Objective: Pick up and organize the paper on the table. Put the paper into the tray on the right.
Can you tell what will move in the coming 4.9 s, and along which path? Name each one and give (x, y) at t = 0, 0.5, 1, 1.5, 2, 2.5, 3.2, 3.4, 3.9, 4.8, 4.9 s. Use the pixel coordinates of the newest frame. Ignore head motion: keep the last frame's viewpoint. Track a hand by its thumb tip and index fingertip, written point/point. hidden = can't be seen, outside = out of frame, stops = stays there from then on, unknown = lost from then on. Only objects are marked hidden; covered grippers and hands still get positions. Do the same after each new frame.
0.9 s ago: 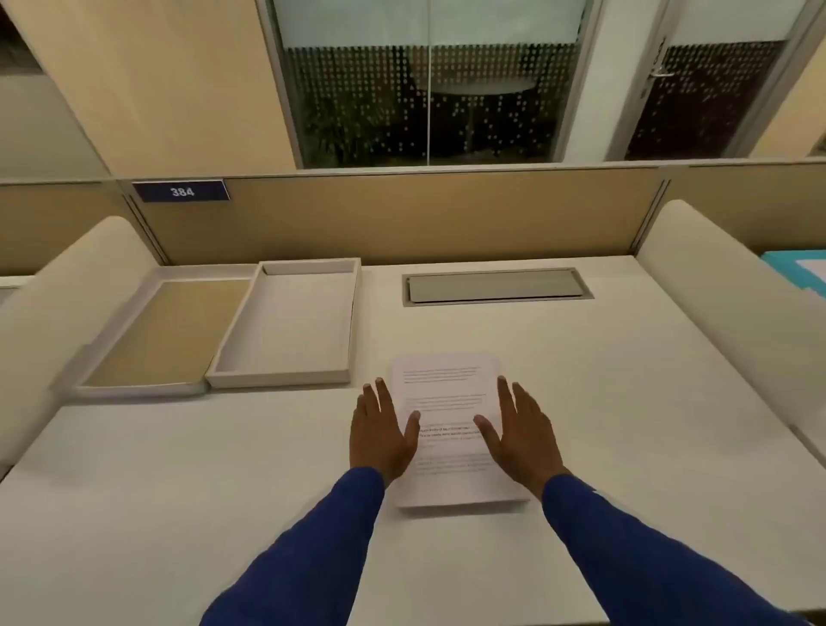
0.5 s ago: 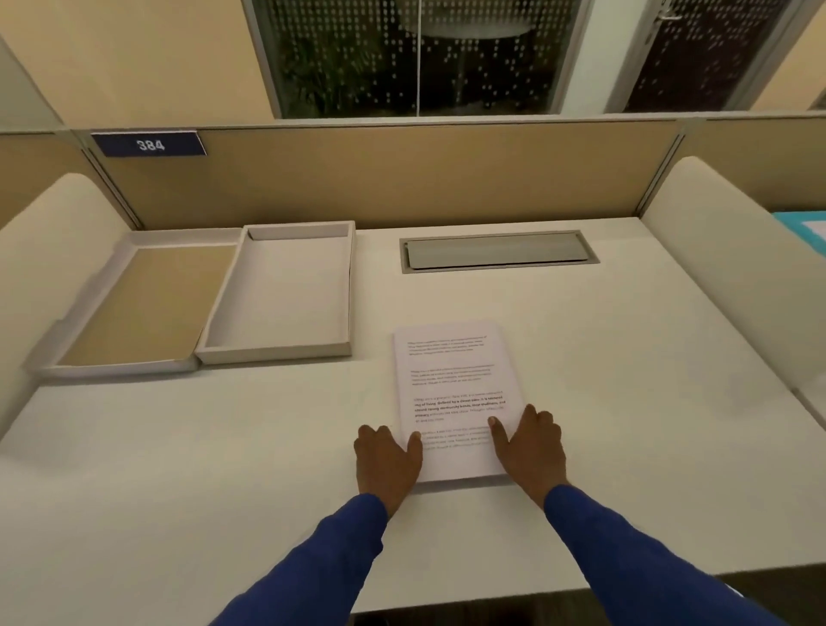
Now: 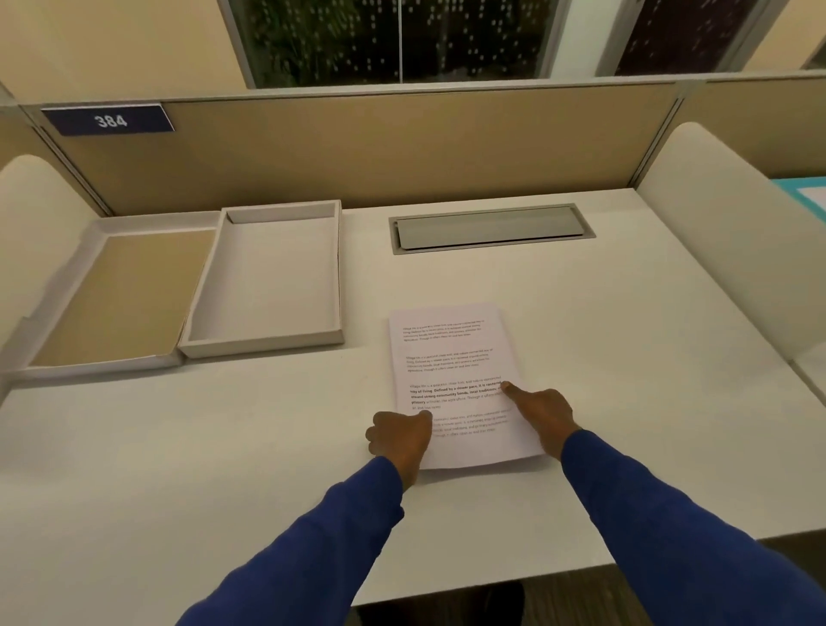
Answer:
stack of printed white paper: (458, 385) (463, 384) (467, 381) (468, 379) (468, 379) (477, 359) (494, 306) (510, 293) (508, 286) (506, 280) (505, 277)
left hand: (428, 412)/(410, 420) (429, 406)/(422, 418) (439, 402)/(416, 409) (434, 403)/(427, 404) (429, 386)/(423, 392) (432, 384)/(430, 355) (449, 354)/(429, 317) (451, 309)/(424, 280) (406, 236)/(420, 234) (438, 312)/(427, 282) (432, 315)/(420, 288)
right hand: (502, 383)/(518, 409) (507, 391)/(517, 396) (509, 396)/(519, 396) (508, 396)/(519, 396) (509, 396)/(519, 396) (523, 347)/(517, 363) (508, 334)/(519, 294) (534, 294)/(535, 268) (564, 238)/(541, 229) (508, 299)/(520, 268) (508, 297)/(522, 265)

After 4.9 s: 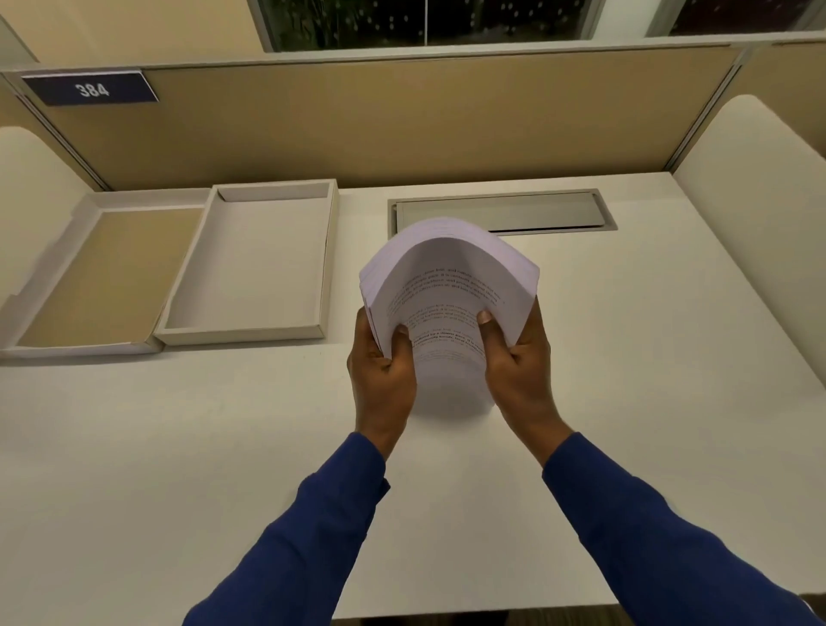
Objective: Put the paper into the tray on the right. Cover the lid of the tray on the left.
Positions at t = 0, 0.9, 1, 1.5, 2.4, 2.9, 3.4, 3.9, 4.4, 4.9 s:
stack of printed white paper: (448, 310) (454, 349) (424, 339) (188, 222) (90, 205) (90, 205) (90, 205) (90, 205) hidden hidden
green and white box lid with brown lining: (111, 276) (111, 276) (111, 276) (111, 276) (111, 276) (106, 274) (37, 239) (224, 252) (246, 265) (246, 280)
shallow white box tray: (254, 262) (254, 262) (254, 262) (254, 262) (254, 262) (274, 273) (252, 290) (157, 326) (157, 326) hidden
left hand: (400, 325)/(386, 295) (387, 380)/(378, 364) (371, 379)/(357, 354) (227, 290)/(219, 267) (183, 267)/(168, 268) (115, 336)/(108, 348) (96, 326)/(43, 318) (135, 346)/(135, 302) (186, 347)/(125, 314) (177, 359)/(142, 334)
right hand: (484, 312)/(502, 276) (480, 354)/(479, 338) (463, 346)/(463, 330) (306, 269)/(317, 250) (277, 261)/(306, 242) (315, 314)/(327, 292) (316, 345)/(325, 323) (288, 243)/(285, 258) (299, 311)/(324, 300) (299, 343)/(323, 325)

